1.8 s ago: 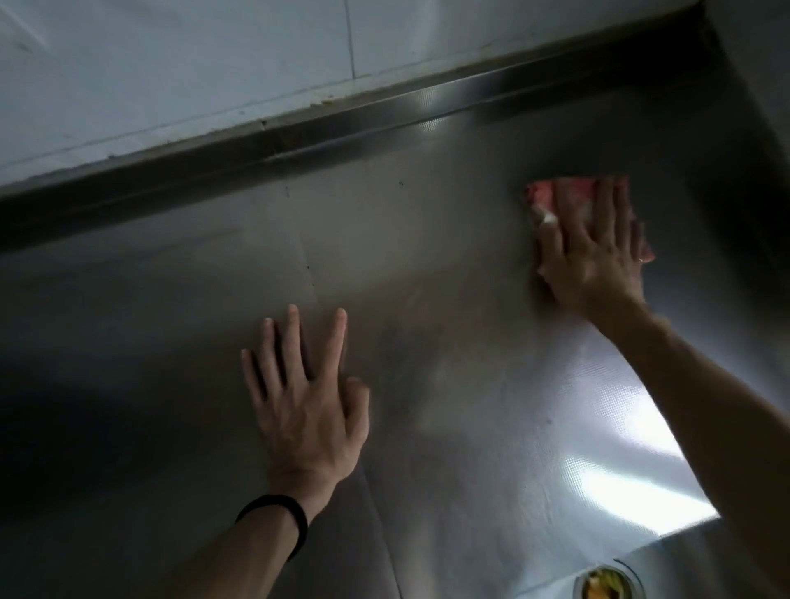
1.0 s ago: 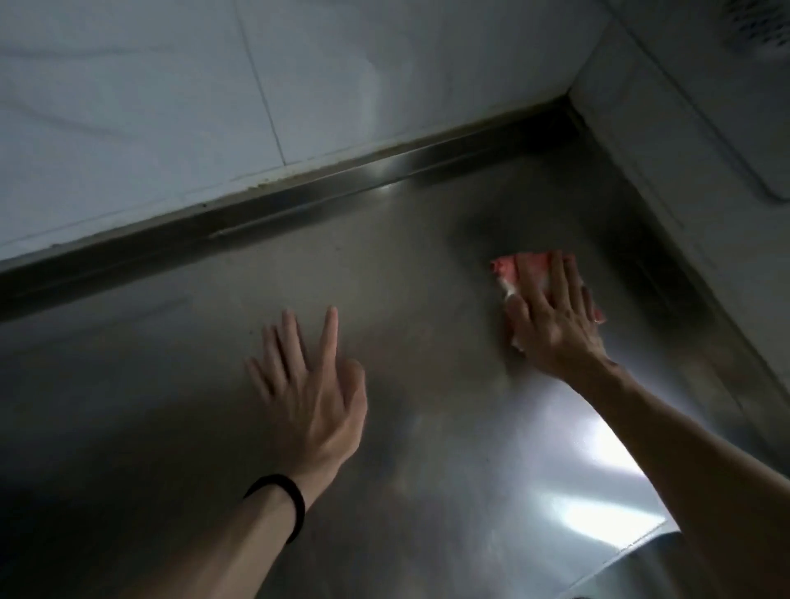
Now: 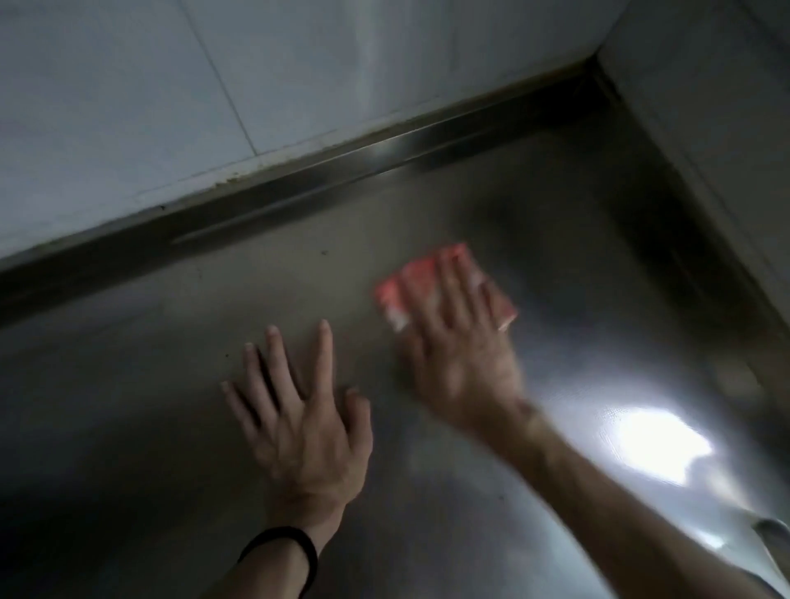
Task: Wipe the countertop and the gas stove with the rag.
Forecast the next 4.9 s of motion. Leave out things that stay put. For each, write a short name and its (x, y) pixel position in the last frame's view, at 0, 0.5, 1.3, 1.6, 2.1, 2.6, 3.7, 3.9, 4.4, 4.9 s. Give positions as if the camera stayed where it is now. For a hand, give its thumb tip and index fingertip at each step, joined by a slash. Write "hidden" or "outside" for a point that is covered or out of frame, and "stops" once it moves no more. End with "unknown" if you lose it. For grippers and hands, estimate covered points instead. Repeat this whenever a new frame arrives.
pink and white rag: (444, 293) (640, 303) (694, 383) outside (727, 432) outside outside outside outside outside
left hand: (344, 395)/(313, 332) (343, 394)/(314, 331) (349, 395)/(314, 332) (347, 420)/(320, 345) (364, 528)/(387, 452) (365, 529)/(387, 451) outside outside/(376, 598) outside outside
right hand: (411, 327)/(405, 274) (612, 309)/(633, 269) (653, 389)/(663, 342) outside/(372, 588) (691, 438)/(710, 392) outside outside outside outside outside

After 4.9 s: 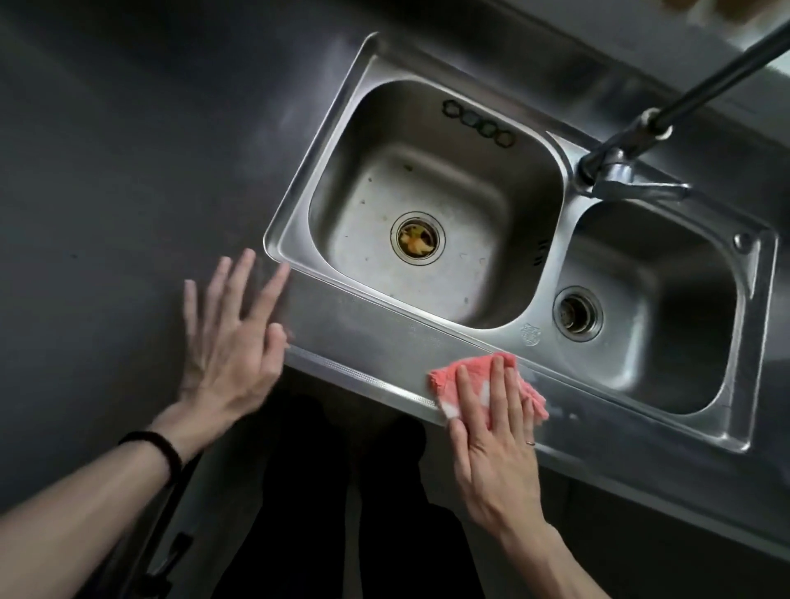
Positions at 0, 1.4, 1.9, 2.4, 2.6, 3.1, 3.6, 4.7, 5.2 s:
pink and white rag: (486, 390) (624, 421) (548, 401) (724, 480) (709, 481) (784, 496) (689, 475) (773, 417) (789, 497)
left hand: (274, 326)/(279, 262) (399, 350)/(404, 296) (404, 350)/(401, 299) (529, 389)/(512, 342) (625, 413)/(613, 368) (625, 424)/(619, 389) (625, 423)/(618, 389) (626, 427)/(619, 393) (693, 442)/(664, 403)
right hand: (460, 419)/(468, 366) (588, 426)/(597, 389) (514, 421)/(533, 374) (690, 485)/(708, 445) (670, 477)/(703, 444) (749, 487)/(775, 459) (651, 480)/(675, 442) (741, 416)/(763, 385) (761, 508)/(774, 467)

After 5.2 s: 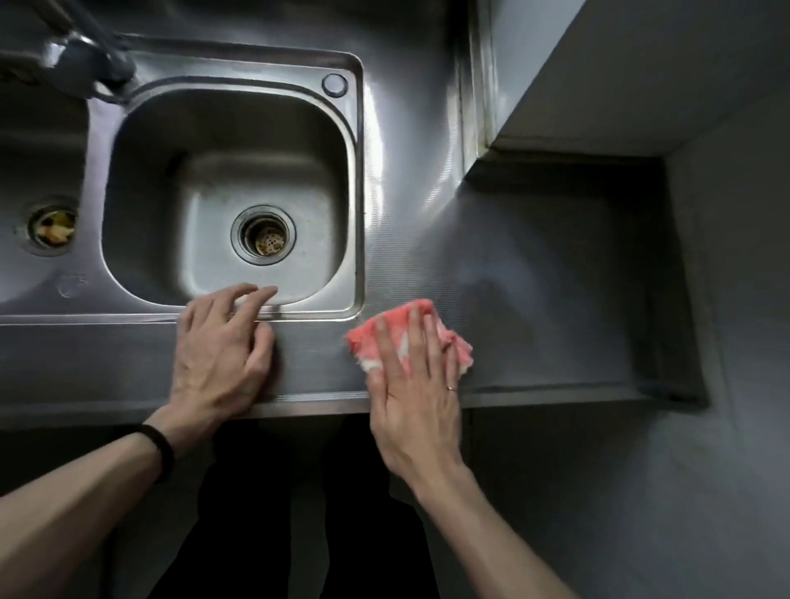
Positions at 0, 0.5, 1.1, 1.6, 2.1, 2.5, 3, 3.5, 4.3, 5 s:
pink and white rag: (409, 341) (610, 360) (619, 343) (488, 285) (601, 238) (425, 224) (420, 217) (394, 192) (401, 249) (377, 42)
left hand: (264, 327)/(268, 295) (321, 321)/(316, 290) (323, 319)/(313, 288) (323, 322)/(311, 289) (322, 322)/(312, 289) (323, 323)/(313, 289) (323, 326)/(313, 291) (326, 328)/(316, 293) (176, 273)/(159, 257) (154, 282)/(105, 233)
right hand: (379, 365)/(386, 316) (574, 362)/(602, 326) (593, 348)/(613, 307) (454, 297)/(469, 253) (575, 248)/(584, 220) (396, 243)/(407, 193) (388, 239)/(394, 191) (371, 212)/(380, 167) (369, 273)/(383, 231) (349, 48)/(359, 16)

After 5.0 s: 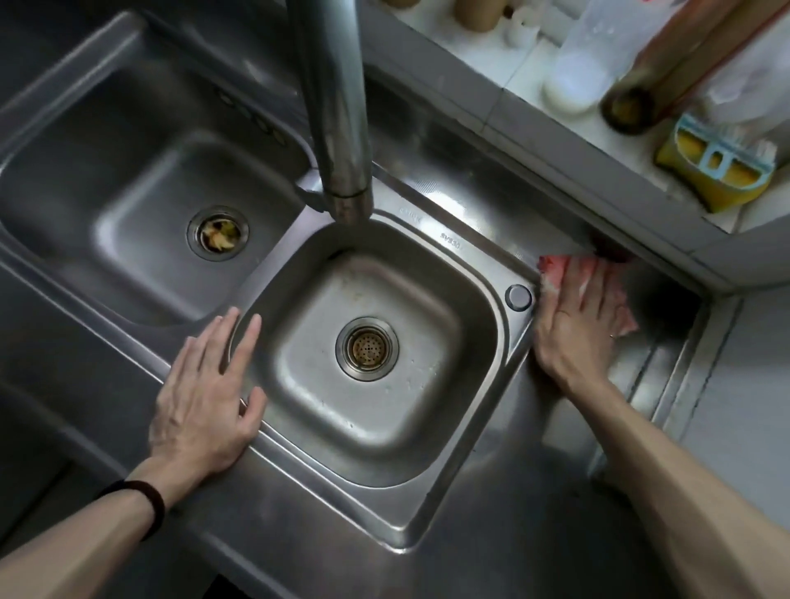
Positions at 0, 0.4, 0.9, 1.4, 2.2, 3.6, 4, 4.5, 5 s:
pink and white rag: (584, 294) (472, 211) (533, 252) (466, 491) (304, 501) (266, 286) (291, 263) (256, 410) (295, 461)
left hand: (256, 392)/(250, 318) (259, 391)/(254, 332) (254, 389)/(262, 340) (253, 390)/(261, 336) (183, 359)/(201, 311) (139, 354)/(162, 331) stops
right hand: (554, 286)/(581, 257) (447, 234)/(456, 185) (505, 265)/(526, 221) (426, 514)/(436, 468) (249, 498)/(291, 473) (247, 267)/(285, 286) (274, 253)/(303, 260) (240, 420)/(255, 385) (269, 436)/(293, 428)

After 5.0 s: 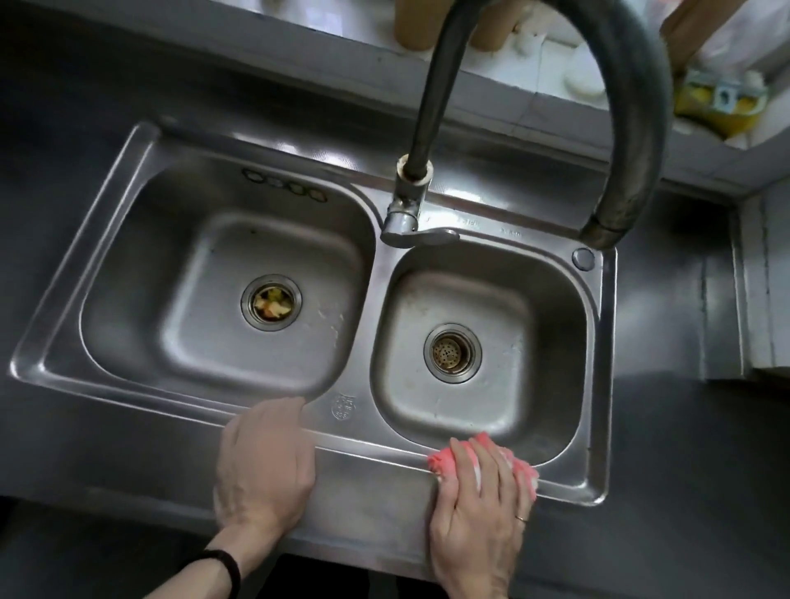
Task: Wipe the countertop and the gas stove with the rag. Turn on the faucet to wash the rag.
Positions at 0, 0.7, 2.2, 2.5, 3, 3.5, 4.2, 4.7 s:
pink and white rag: (483, 469) (484, 471) (482, 467) (482, 466) (483, 466) (483, 466) (464, 440) (466, 339)
left hand: (296, 434)/(293, 406) (310, 419)/(311, 384) (443, 244)/(439, 249) (442, 244)/(438, 250) (441, 246)/(438, 251) (439, 246)/(436, 251) (417, 261)/(444, 250) (388, 325)/(423, 322)
right hand: (451, 458)/(459, 444) (453, 465)/(461, 445) (453, 469)/(459, 445) (452, 468)/(460, 444) (452, 471)/(459, 444) (452, 470)/(458, 444) (459, 406)/(458, 397) (466, 298)/(478, 309)

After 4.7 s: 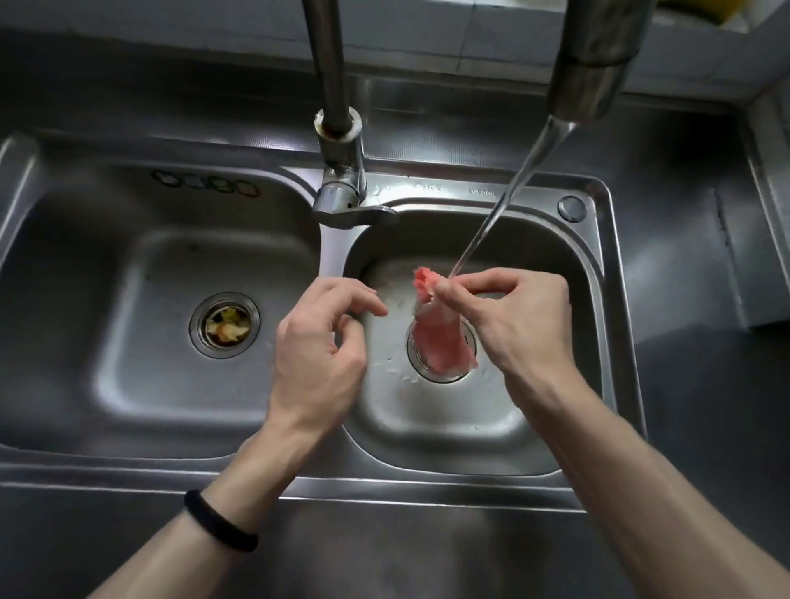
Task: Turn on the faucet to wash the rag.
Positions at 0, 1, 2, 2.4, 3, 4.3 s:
pink and white rag: (439, 326) (438, 287) (433, 279) (433, 288) hidden (451, 298)
left hand: (338, 325)/(381, 314) (424, 292)/(444, 308) (434, 280)/(406, 270) (427, 260)/(435, 265) (428, 275)/(440, 290) (428, 271)/(440, 274)
right hand: (429, 274)/(448, 286) (469, 250)/(466, 265) (449, 259)/(435, 251) (424, 271)/(411, 280) (425, 273)/(424, 282) (465, 271)/(449, 292)

